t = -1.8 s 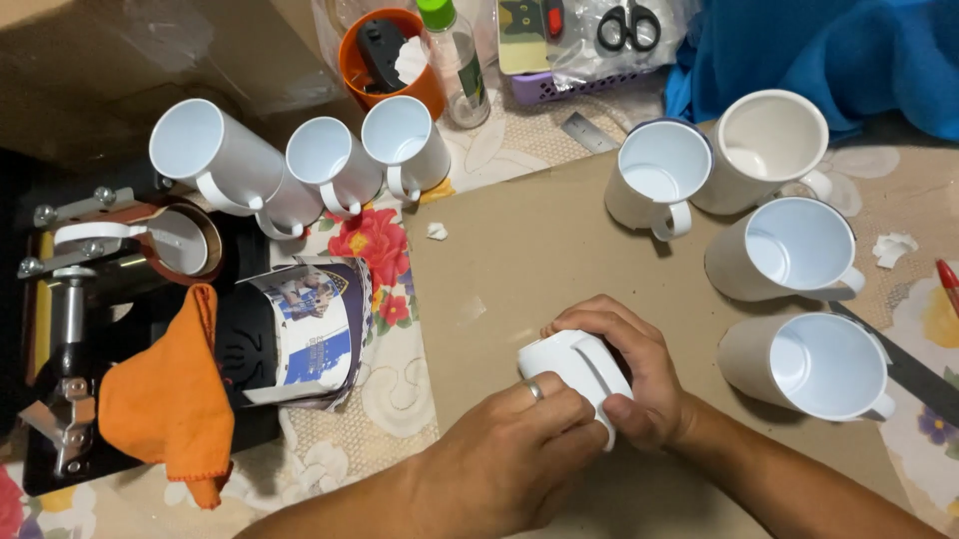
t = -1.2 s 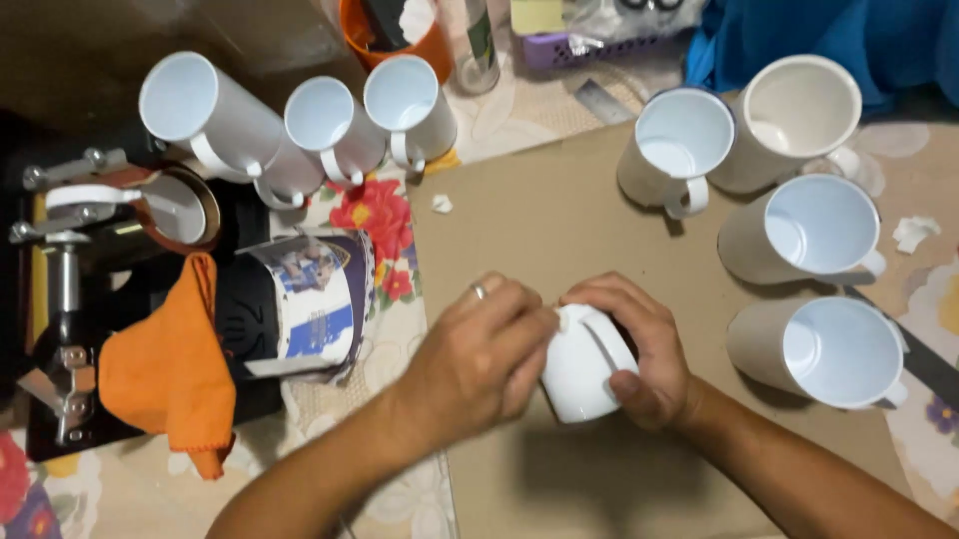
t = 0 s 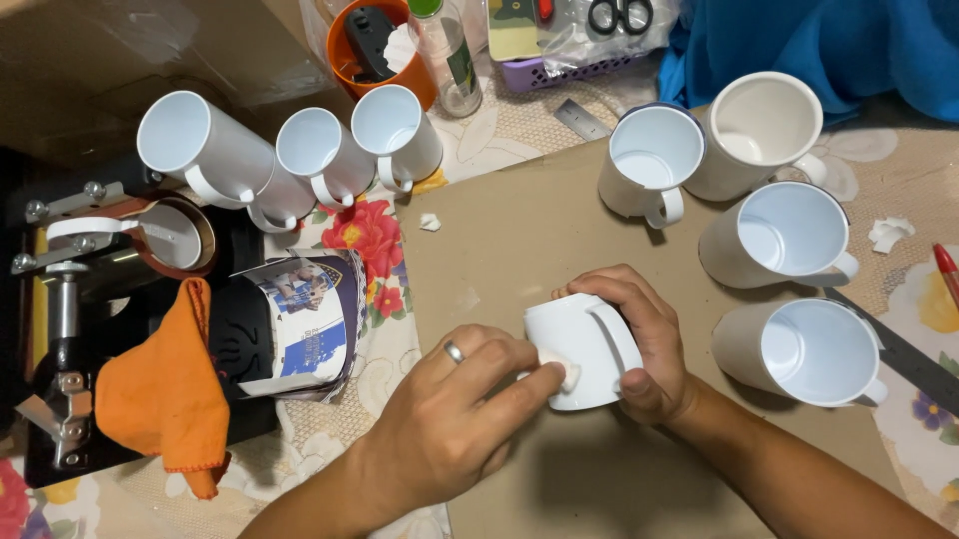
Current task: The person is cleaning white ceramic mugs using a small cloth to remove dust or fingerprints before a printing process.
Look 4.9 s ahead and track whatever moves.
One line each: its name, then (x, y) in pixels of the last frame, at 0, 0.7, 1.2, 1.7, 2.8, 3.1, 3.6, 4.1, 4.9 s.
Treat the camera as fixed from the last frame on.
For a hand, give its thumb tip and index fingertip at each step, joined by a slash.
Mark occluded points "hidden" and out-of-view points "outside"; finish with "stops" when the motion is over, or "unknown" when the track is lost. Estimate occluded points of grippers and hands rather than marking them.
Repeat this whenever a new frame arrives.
white ceramic mug: (580, 350) (582, 348) (585, 371) (560, 350) (561, 372) (566, 375) (573, 378) (581, 374) (579, 384)
small white cleaning cloth: (563, 373) (588, 496) (504, 443) (515, 357) (467, 362) (518, 346) (573, 390) (577, 398) (573, 368)
left hand: (526, 390)/(553, 365) (587, 518)/(581, 502) (500, 450)/(502, 437) (509, 374)/(505, 353) (461, 382)/(454, 363) (486, 380)/(510, 348) (547, 402)/(558, 406) (571, 418)/(577, 407) (563, 409)/(576, 381)
right hand: (633, 375)/(574, 289) (631, 379)/(580, 286) (653, 444)/(584, 305) (553, 454)/(561, 271) (543, 452)/(557, 319) (547, 450)/(552, 313) (542, 433)/(570, 326) (550, 420)/(584, 333) (543, 424)/(569, 339)

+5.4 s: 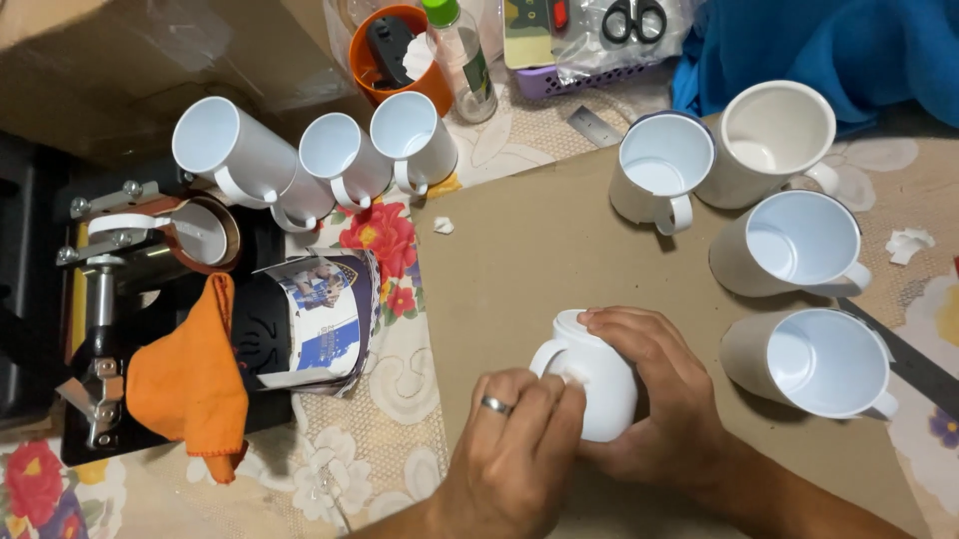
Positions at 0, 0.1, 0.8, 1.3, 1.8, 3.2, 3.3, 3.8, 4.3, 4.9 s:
small white cleaning cloth: (572, 380) (571, 396) (579, 399) (559, 381) (549, 387) (522, 449) (510, 431) (566, 377) (574, 380) (573, 386)
left hand: (562, 400)/(577, 386) (550, 411)/(576, 400) (575, 418)/(584, 404) (561, 426)/(568, 392) (553, 433)/(561, 390) (519, 455)/(520, 450) (494, 446)/(505, 436) (555, 405)/(573, 386) (568, 428)/(582, 387) (578, 422)/(576, 389)
right hand: (554, 408)/(596, 332) (553, 405)/(595, 330) (562, 405)/(606, 334) (552, 416)/(601, 342) (552, 417)/(595, 347) (553, 447)/(601, 325) (560, 457)/(597, 328) (564, 405)/(610, 345) (562, 419)/(621, 338) (560, 417)/(615, 338)

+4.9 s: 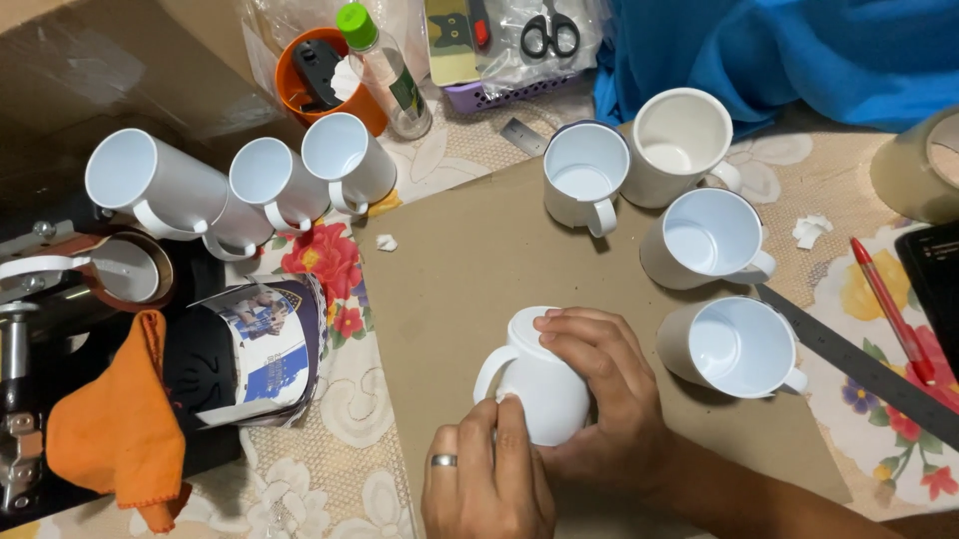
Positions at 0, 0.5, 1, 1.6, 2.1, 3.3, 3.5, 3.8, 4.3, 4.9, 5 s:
white ceramic mug: (539, 377) (541, 383) (523, 387) (535, 384) (529, 399) (534, 395) (546, 392) (536, 398) stops
small white cleaning cloth: (506, 395) (513, 410) (566, 410) (503, 405) (497, 388) (498, 393) (506, 417) (502, 412) (384, 411) (404, 401) (406, 388)
left hand: (510, 431)/(512, 398) (507, 432)/(522, 412) (525, 429)/(560, 413) (497, 436)/(513, 411) (495, 431)/(510, 401) (493, 443)/(508, 403) (499, 444)/(514, 421) (503, 450)/(515, 417) (388, 435)/(386, 420) (387, 417)/(399, 400) (392, 410)/(405, 394)
right hand: (499, 427)/(544, 345) (504, 415)/(544, 343) (529, 410)/(529, 356) (500, 427)/(536, 348) (490, 439)/(527, 356) (491, 441)/(535, 355) (501, 437)/(554, 357) (501, 443)/(547, 359) (513, 485)/(551, 339) (515, 486)/(536, 340) (517, 491)/(533, 340)

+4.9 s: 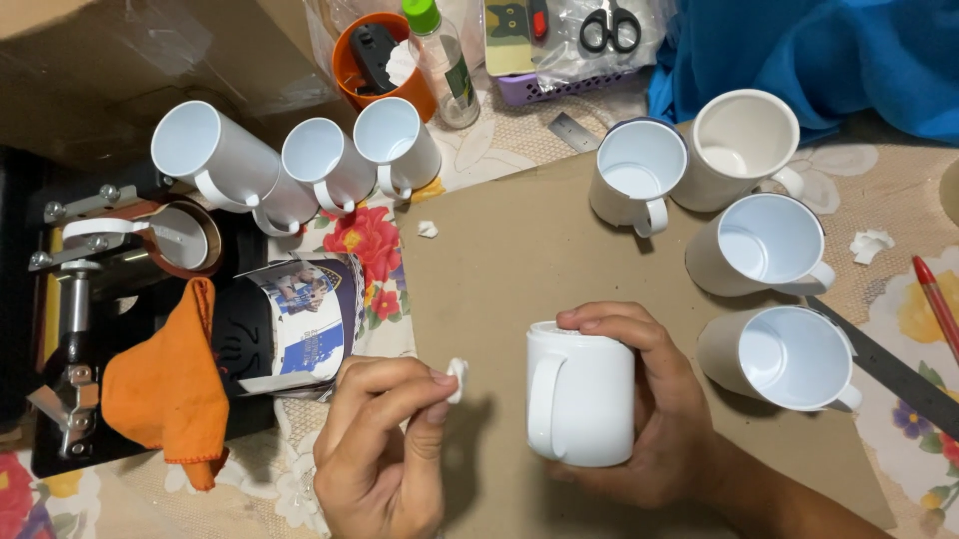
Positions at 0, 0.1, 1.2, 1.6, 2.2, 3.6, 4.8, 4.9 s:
white ceramic mug: (580, 394) (579, 394) (574, 404) (567, 413) (563, 409) (570, 401) (580, 421) (577, 419)
small white cleaning cloth: (456, 379) (457, 367) (552, 438) (543, 389) (444, 376) hidden (487, 416) (509, 418)
left hand: (439, 393)/(450, 378) (444, 387)/(455, 373) (526, 427)/(536, 413) (519, 402)/(531, 381) (431, 388)/(439, 371) (519, 448)/(559, 448) (479, 432)/(483, 412) (501, 432)/(504, 412)
right hand: (556, 473)/(586, 331) (559, 478)/(583, 331) (539, 489)/(562, 348) (539, 494)/(557, 347) (543, 496)/(554, 346) (548, 444)/(571, 348) (559, 510)/(571, 355) (553, 507)/(570, 354)

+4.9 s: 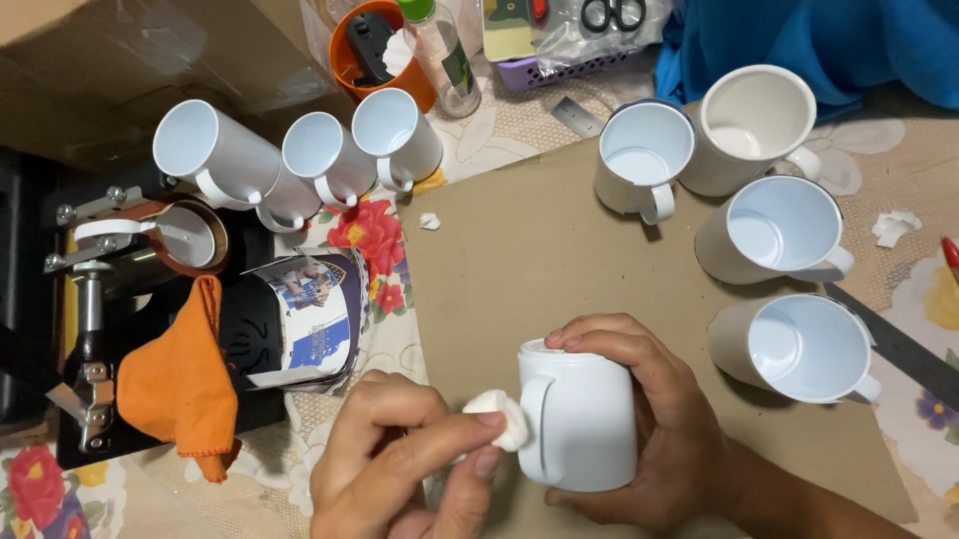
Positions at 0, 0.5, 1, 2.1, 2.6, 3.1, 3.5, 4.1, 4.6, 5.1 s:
white ceramic mug: (577, 416) (580, 390) (574, 403) (577, 360) (569, 361) (574, 404) (564, 426) (569, 409) (567, 433) (576, 446)
small white cleaning cloth: (499, 419) (435, 345) (513, 486) (519, 456) (547, 479) (445, 443) (475, 442) (554, 406) (569, 456) (583, 498)
left hand: (493, 432)/(497, 412) (435, 363)/(422, 319) (503, 444)/(503, 377) (511, 465)/(515, 447) (510, 465)/(543, 461) (428, 450)/(444, 431) (440, 436)/(468, 427) (523, 431)/(540, 412) (519, 447)/(548, 438) (545, 489)/(557, 463)
right hand: (553, 505)/(569, 350) (569, 485)/(575, 323) (613, 460)/(555, 308) (539, 489)/(596, 299) (543, 461)/(589, 315) (669, 486)/(563, 325) (678, 501)/(548, 340) (597, 513)/(551, 339) (581, 517)/(547, 361) (592, 534)/(551, 372)

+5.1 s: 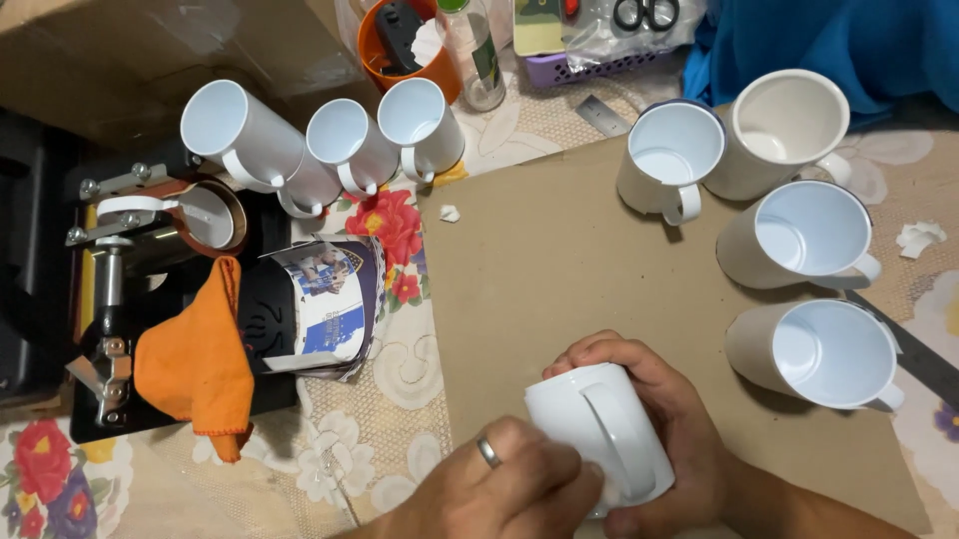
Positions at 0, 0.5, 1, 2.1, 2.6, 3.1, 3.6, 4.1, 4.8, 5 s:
white ceramic mug: (601, 437) (599, 443) (594, 441) (594, 406) (587, 386) (586, 376) (596, 398) (620, 387) (625, 393) (624, 397)
small white cleaning cloth: (605, 490) (580, 453) (567, 431) (457, 409) (556, 396) (603, 460) (545, 368) outside (541, 438) (546, 512)
left hand: (572, 478)/(582, 453) (566, 472)/(573, 438) (548, 464)/(560, 428) (438, 422)/(444, 404) (543, 430)/(567, 411) (574, 498)/(564, 509) (521, 385)/(472, 398) outside (526, 446)/(458, 455) (539, 503)/(494, 502)
right hand: (618, 524)/(576, 365) (617, 529)/(574, 369) (612, 530)/(570, 366) (701, 509)/(588, 326) (670, 487)/(575, 315) (623, 473)/(586, 306) (671, 512)/(602, 320) (685, 471)/(631, 308) (697, 434)/(617, 309) (697, 442)/(616, 310)

